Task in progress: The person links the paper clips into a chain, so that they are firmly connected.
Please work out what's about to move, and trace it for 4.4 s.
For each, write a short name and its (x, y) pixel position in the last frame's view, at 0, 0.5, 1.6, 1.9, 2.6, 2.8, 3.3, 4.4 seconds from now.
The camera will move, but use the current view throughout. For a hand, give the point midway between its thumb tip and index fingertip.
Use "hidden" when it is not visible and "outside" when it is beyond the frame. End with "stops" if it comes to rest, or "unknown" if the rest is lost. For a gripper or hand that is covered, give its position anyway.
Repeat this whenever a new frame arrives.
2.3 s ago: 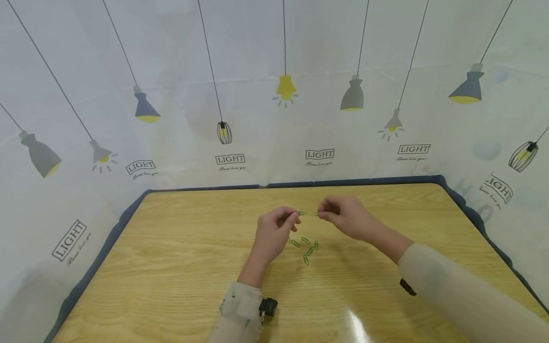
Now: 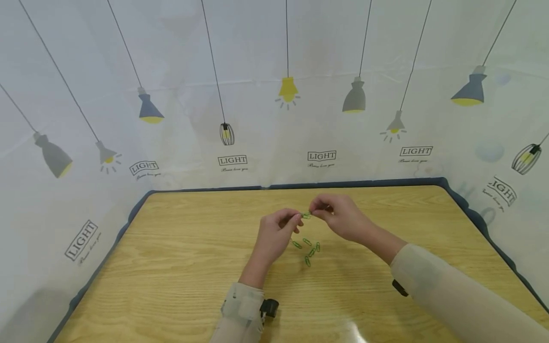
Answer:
green paper clip: (318, 248) (318, 248) (318, 248) (318, 248) (318, 248) (318, 248) (319, 248) (322, 235)
right hand: (311, 212) (315, 208) (310, 212) (314, 228) (315, 241) (315, 241) (318, 244) (318, 232)

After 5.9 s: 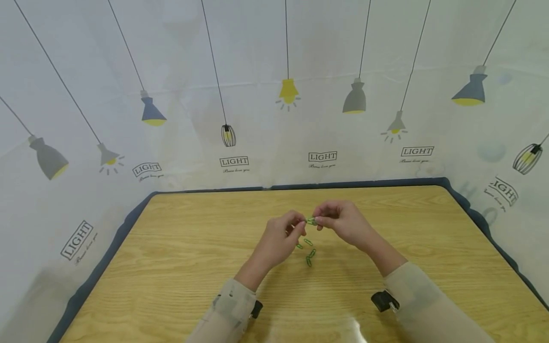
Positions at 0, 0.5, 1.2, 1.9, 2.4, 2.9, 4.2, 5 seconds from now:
green paper clip chain: (307, 222) (307, 221) (305, 223) (300, 233) (298, 239) stops
green paper clip: (314, 221) (315, 219) (310, 217) (307, 220) (308, 227) stops
right hand: (314, 217) (317, 217) (313, 215) (308, 220) (310, 222) (313, 225) (312, 246) (314, 245)

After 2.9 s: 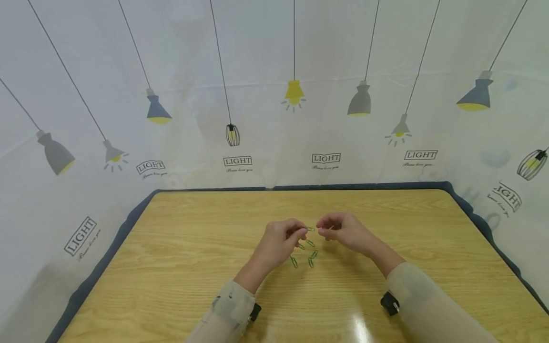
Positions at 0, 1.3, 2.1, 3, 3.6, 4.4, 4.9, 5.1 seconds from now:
green paper clip: (314, 255) (314, 255) (315, 255) (320, 227) (315, 225) (311, 227) stops
right hand: (316, 227) (314, 247) (316, 246) (319, 226) (315, 221) (310, 222) stops

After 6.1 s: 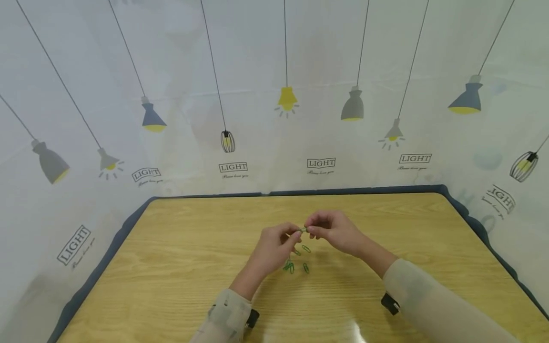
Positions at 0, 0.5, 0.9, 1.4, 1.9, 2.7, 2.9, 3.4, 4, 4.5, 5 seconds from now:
green paper clip chain: (290, 254) (286, 259) (286, 260) (286, 260) (285, 262) (284, 262) (284, 262) (283, 262) (281, 259) stops
green paper clip: (304, 230) (301, 230) (299, 230) (299, 231) (298, 230) (298, 229) (298, 229) (297, 231) (292, 228) stops
green paper clip: (305, 249) (305, 249) (305, 249) (305, 249) (305, 249) (306, 245) (307, 245) (308, 243) (304, 234) (293, 219) (292, 227)
left hand: (301, 230) (296, 230) (295, 229) (296, 230) (295, 229) (294, 229) (294, 228) (294, 230) (289, 226) stops
right hand: (306, 226) (305, 221) (302, 228) (303, 236) (303, 243) (306, 241) (306, 241) (306, 238) (303, 230) (294, 215) (292, 222)

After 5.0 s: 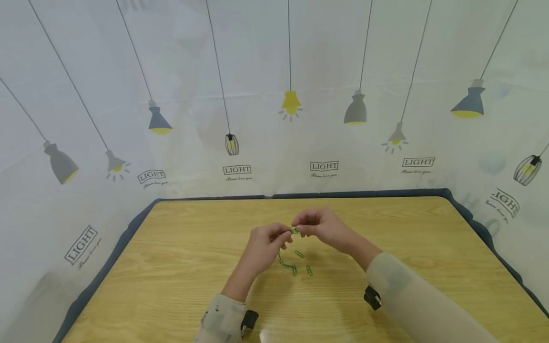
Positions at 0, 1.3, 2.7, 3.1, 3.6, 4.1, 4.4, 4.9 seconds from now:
green paper clip: (309, 271) (309, 271) (309, 271) (309, 271) (309, 271) (310, 271) (312, 269) (308, 235)
right hand: (295, 225) (298, 221) (302, 228) (305, 252) (307, 263) (308, 267) (311, 264) (308, 232)

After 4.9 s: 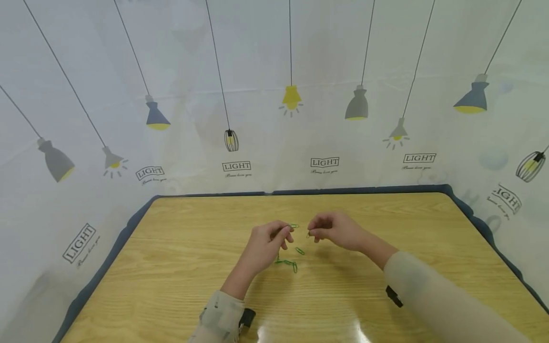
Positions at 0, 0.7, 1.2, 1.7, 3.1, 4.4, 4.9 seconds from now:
green paper clip: (309, 232) (298, 217) (293, 224) (298, 228) (298, 223) (294, 226) (292, 224)
right hand: (309, 229) (300, 214) (296, 219) (300, 221) (298, 209) (302, 240) (298, 242)

